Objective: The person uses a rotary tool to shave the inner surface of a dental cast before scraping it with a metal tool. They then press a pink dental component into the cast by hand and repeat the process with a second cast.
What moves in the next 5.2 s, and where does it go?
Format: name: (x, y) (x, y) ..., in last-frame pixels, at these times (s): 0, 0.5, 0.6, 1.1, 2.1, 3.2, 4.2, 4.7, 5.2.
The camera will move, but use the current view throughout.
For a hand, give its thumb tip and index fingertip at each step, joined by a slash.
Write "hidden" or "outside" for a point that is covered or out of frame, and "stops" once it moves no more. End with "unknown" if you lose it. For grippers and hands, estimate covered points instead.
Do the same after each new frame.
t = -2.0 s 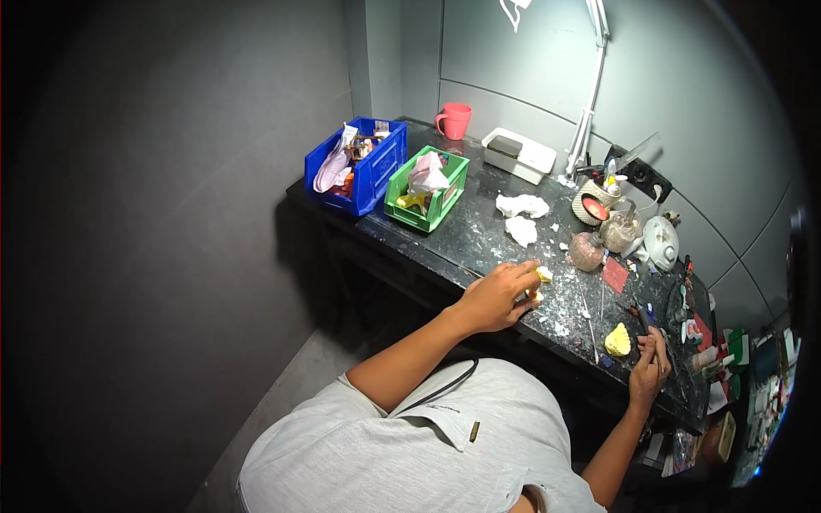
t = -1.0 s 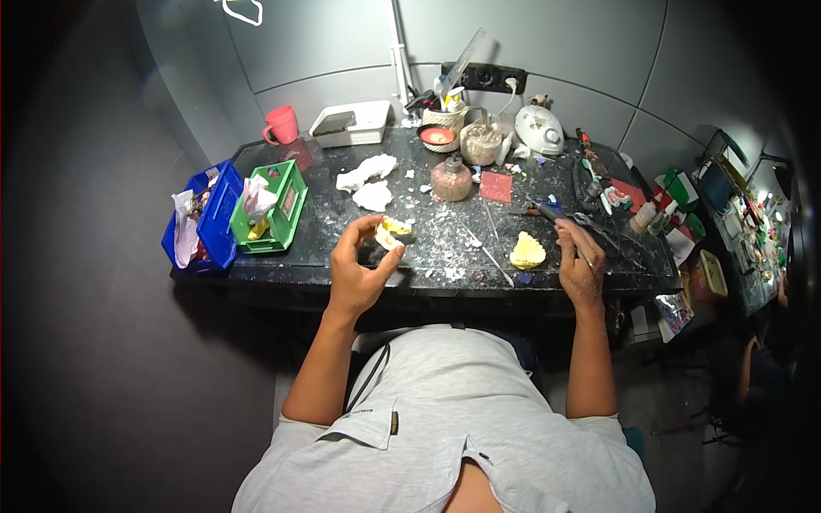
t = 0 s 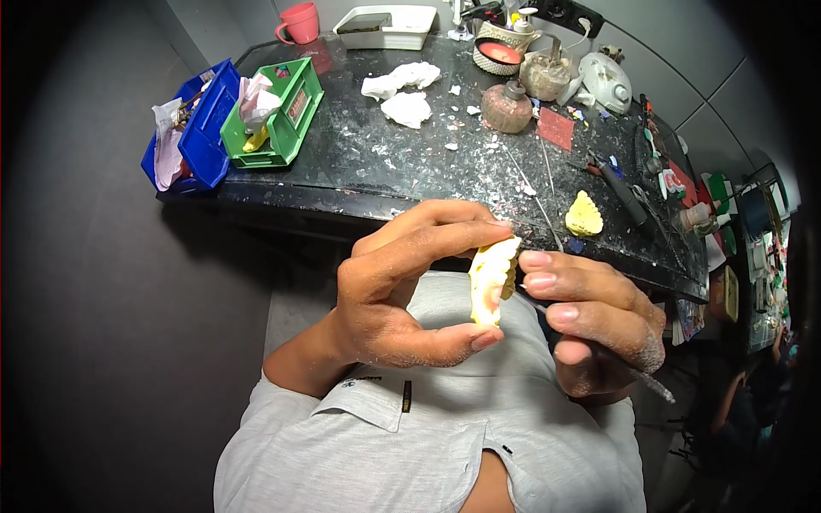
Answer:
yellow lower dental cast with pink wax: (493, 278) (479, 273) (479, 273) (475, 268) (475, 262) (443, 191) (468, 222) (486, 236) (480, 235)
yellow upper dental cast: (582, 214) (582, 214) (582, 214) (582, 214) (582, 214) (584, 214) (558, 232) (508, 235) (500, 233)
flat metal scalpel: (616, 360) (599, 365) (599, 365) (599, 362) (625, 270) (591, 180) stops
left hand: (493, 337)/(503, 229) (482, 328)/(491, 223) (481, 328)/(489, 223) (477, 322)/(487, 223) (408, 187)/(487, 224) (430, 231)/(434, 153) (469, 271)/(464, 178) (489, 279)/(492, 195) (487, 273)/(487, 190)
right hand: (551, 353)/(561, 304) (524, 343)/(527, 300) (523, 340)/(525, 297) (521, 318)/(524, 291) (596, 257)/(581, 228) (568, 235)/(597, 210) (551, 273)/(569, 189) (495, 280)/(516, 203) (485, 278)/(506, 199)

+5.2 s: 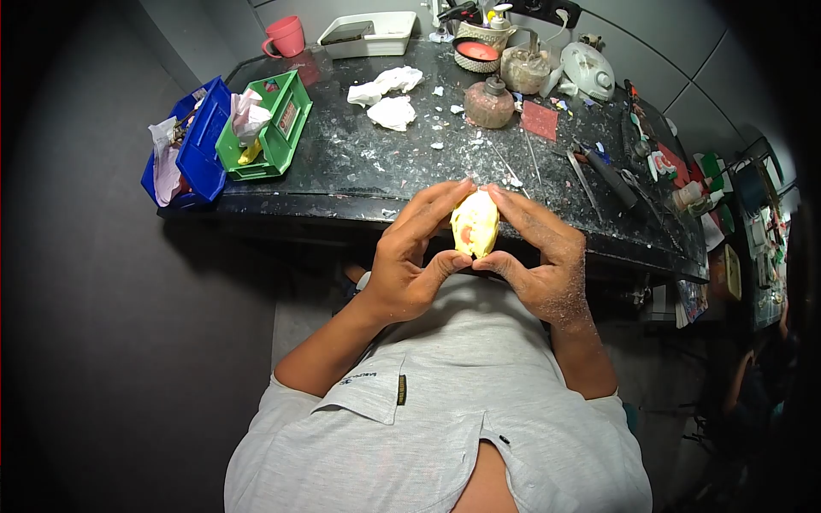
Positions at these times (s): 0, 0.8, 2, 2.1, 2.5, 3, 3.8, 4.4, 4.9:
yellow lower dental cast with pink wax: (464, 226) (492, 202) (757, 405) hidden outside hidden hidden hidden (474, 168)
yellow upper dental cast: (485, 223) (506, 183) hidden hidden hidden hidden hidden hidden (493, 157)
left hand: (474, 262)/(468, 182) (429, 177)/(497, 176) unknown
right hand: (473, 267)/(487, 189) (477, 219)/(490, 130) unknown

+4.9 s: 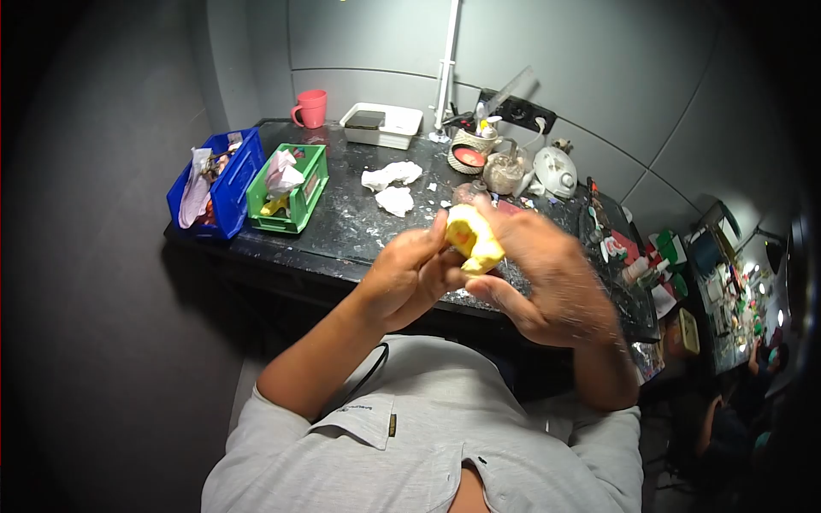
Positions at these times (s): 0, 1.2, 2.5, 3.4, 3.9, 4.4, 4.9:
yellow lower dental cast with pink wax: (467, 244) (454, 275) (435, 278) (434, 278) (451, 274) (449, 271) (449, 265)
yellow upper dental cast: (482, 235) (511, 258) stops
dark-handled knife: hidden (529, 258) (478, 268) (479, 269) (511, 255) (560, 252) (564, 262)
left hand: (432, 213)/(481, 239) (429, 293)/(450, 245) (431, 296)/(443, 245) (431, 294)/(443, 247) (427, 290)/(442, 244) (411, 276)/(451, 240) (411, 276)/(444, 230)
right hand: (472, 286)/(479, 210) (519, 281)/(509, 239) (484, 316)/(449, 266) (484, 316)/(447, 263) (499, 277)/(481, 233) (552, 244)/(557, 238) (545, 266)/(554, 245)

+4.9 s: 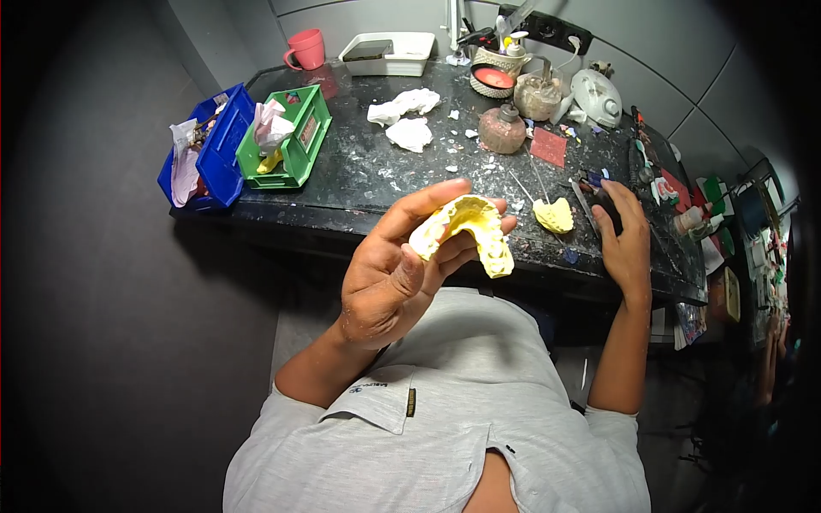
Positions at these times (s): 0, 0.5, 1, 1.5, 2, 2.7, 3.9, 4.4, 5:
yellow lower dental cast with pink wax: (467, 227) (464, 237) (460, 233) (452, 223) (482, 247) (477, 245) (499, 280) (513, 310) (522, 259)
yellow upper dental cast: (553, 215) (546, 219) (523, 354) (508, 364) (525, 248) (511, 251) (499, 239) (549, 252) (545, 204)
left hand: (410, 251)/(460, 175) (400, 270)/(462, 176) (397, 261)/(460, 177) (436, 274)/(436, 175) (488, 292)/(477, 203) (484, 289)/(474, 201) (320, 206)/(477, 151) (357, 196)/(498, 152) (337, 174)/(483, 136)
right hand: (592, 210)/(603, 185) (545, 240)/(561, 209) (549, 375)/(530, 330) (534, 389)/(506, 337) (506, 289)/(523, 203) (491, 288)/(508, 207) (481, 260)/(490, 141) (502, 264)/(525, 113) (501, 262)/(483, 112)

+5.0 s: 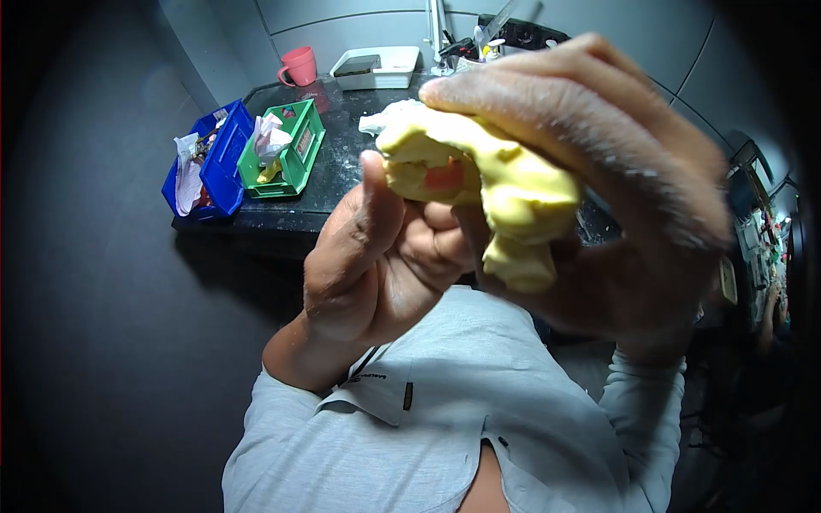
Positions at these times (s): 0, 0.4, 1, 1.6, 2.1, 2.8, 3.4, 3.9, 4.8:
yellow lower dental cast with pink wax: (485, 218) (465, 195) (476, 215) (493, 210) (483, 254) (497, 225) (465, 235) (463, 236) (472, 243)
yellow upper dental cast: (494, 167) (478, 182) (482, 197) (498, 187) (485, 220) (502, 198) (470, 219) (473, 221) (485, 226)
left hand: (333, 162)/(450, 128) (477, 226)/(452, 159) (474, 242)/(473, 170) (485, 265)/(465, 174) (486, 273)/(481, 201) (485, 267)/(463, 197) (463, 245)/(449, 181) (459, 246)/(451, 187) (465, 252)/(456, 198)
right hand: (469, 223)/(431, 99) (500, 253)/(493, 173) (494, 244)/(498, 169) (487, 250)/(508, 173) (488, 288)/(500, 207) (487, 256)/(517, 190) (485, 278)/(490, 196) (473, 283)/(489, 200) (464, 277)/(485, 207)

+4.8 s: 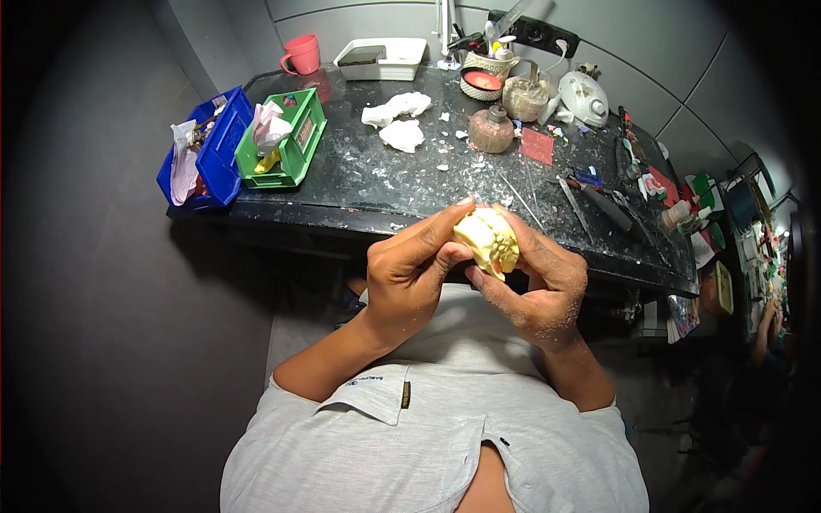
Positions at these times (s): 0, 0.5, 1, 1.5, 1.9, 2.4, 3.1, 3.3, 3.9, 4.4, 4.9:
yellow lower dental cast with pink wax: (478, 245) (475, 260) (475, 258) (473, 261) (472, 263) (461, 232) (474, 268) (447, 219) (445, 220) (457, 230) (457, 261)
yellow upper dental cast: (500, 235) (490, 239) (485, 235) (482, 237) (484, 235) (480, 217) (491, 195) stops
flat metal scalpel: (573, 208) (573, 208) (573, 208) (573, 208) (573, 208) (573, 208) (573, 208) (573, 208) (600, 191) (585, 234) (537, 270)
left hand: (471, 255)/(464, 198) (477, 271)/(481, 215) (486, 274)/(477, 217) (488, 278)/(475, 220) (485, 283)/(476, 222) (462, 231)/(457, 204) (473, 287)/(475, 211) (426, 211)/(447, 197) (415, 210)/(442, 191) (461, 261)/(440, 235) (469, 284)/(476, 222)
right hand: (468, 280)/(493, 209) (477, 291)/(486, 220) (478, 278)/(489, 217) (481, 280)/(491, 219) (484, 279)/(492, 219) (468, 254)/(482, 204) (520, 194)/(524, 185) (566, 206)/(575, 193) (599, 204)/(598, 206) (563, 227)/(559, 224) (502, 272)/(507, 246)

